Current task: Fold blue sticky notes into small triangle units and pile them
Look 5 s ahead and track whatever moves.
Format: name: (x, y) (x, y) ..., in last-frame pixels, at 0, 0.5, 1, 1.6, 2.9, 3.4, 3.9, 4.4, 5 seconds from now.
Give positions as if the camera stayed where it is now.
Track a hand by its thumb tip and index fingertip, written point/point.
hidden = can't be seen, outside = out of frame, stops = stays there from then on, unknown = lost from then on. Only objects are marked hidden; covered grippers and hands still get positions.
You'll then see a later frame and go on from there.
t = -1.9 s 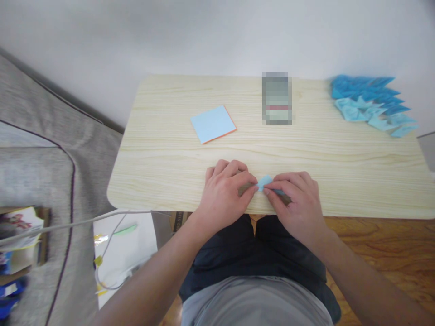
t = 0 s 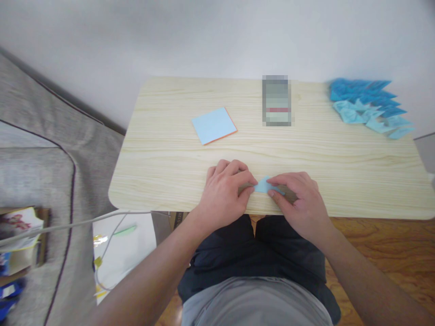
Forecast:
light blue folded paper: (262, 186) (267, 188) (265, 188) (264, 170) outside outside outside outside outside
left hand: (250, 188)/(255, 186) (251, 188)/(262, 183) (260, 194)/(261, 186) (261, 171)/(261, 168) outside outside outside outside outside
right hand: (273, 191)/(270, 185) (286, 192)/(278, 182) (275, 196)/(273, 188) (277, 174)/(271, 173) outside outside outside outside outside

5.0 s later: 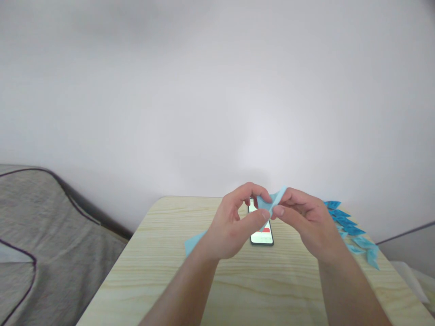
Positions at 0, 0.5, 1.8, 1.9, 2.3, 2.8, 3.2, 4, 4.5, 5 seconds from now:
light blue folded paper: (271, 205) (270, 204) (270, 212) (270, 212) (272, 203) (271, 199) (272, 197) (270, 198) (263, 200) (265, 200)
left hand: (269, 211)/(270, 205) (275, 214)/(265, 201) (274, 206)/(267, 205) (274, 206)/(266, 203) (275, 205)/(268, 193) (272, 205)/(268, 189) (270, 200)/(266, 197) (264, 195)/(265, 194) (260, 195)/(267, 194) (260, 198)/(265, 202)
right hand: (274, 208)/(275, 214) (276, 208)/(275, 215) (277, 209)/(273, 218) (277, 209)/(273, 217) (280, 198)/(281, 214) (280, 198)/(279, 215) (279, 198)/(276, 215) (271, 203)/(273, 218) (273, 200)/(271, 218) (274, 205)/(272, 213)

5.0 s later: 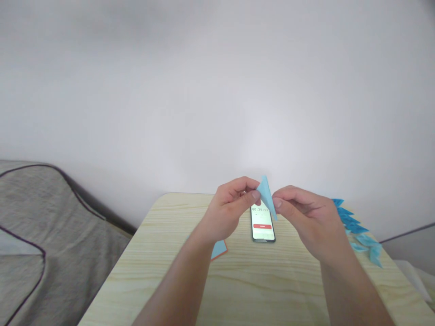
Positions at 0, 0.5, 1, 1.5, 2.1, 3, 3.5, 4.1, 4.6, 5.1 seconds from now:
light blue folded paper: (266, 196) (267, 197) (270, 202) (274, 203) (277, 202) (285, 211) (273, 203) (270, 204) (266, 209) (275, 197)
left hand: (262, 193)/(266, 197) (264, 195)/(267, 198) (263, 196)/(266, 189) (265, 196)/(267, 190) (270, 200)/(270, 193) (279, 211)/(282, 197) (268, 194)/(269, 191) (269, 194)/(266, 189) (265, 195)/(264, 200) (273, 204)/(277, 190)
right hand: (275, 201)/(274, 208) (276, 203)/(273, 209) (280, 207)/(272, 215) (282, 204)/(276, 210) (279, 201)/(273, 201) (270, 203)/(276, 193) (274, 199)/(274, 197) (275, 199)/(271, 202) (272, 201)/(270, 202) (281, 187)/(279, 193)

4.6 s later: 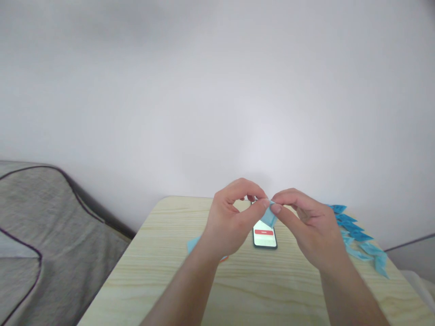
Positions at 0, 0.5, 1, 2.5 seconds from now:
light blue folded paper: (269, 216) (278, 203) (278, 206) (278, 208)
left hand: (268, 200)/(267, 206) (276, 210)/(280, 196) (267, 205)/(277, 205) (270, 202)/(268, 214)
right hand: (275, 207)/(273, 208) (284, 193)/(282, 199) (279, 196)/(273, 202) (278, 204)/(272, 203)

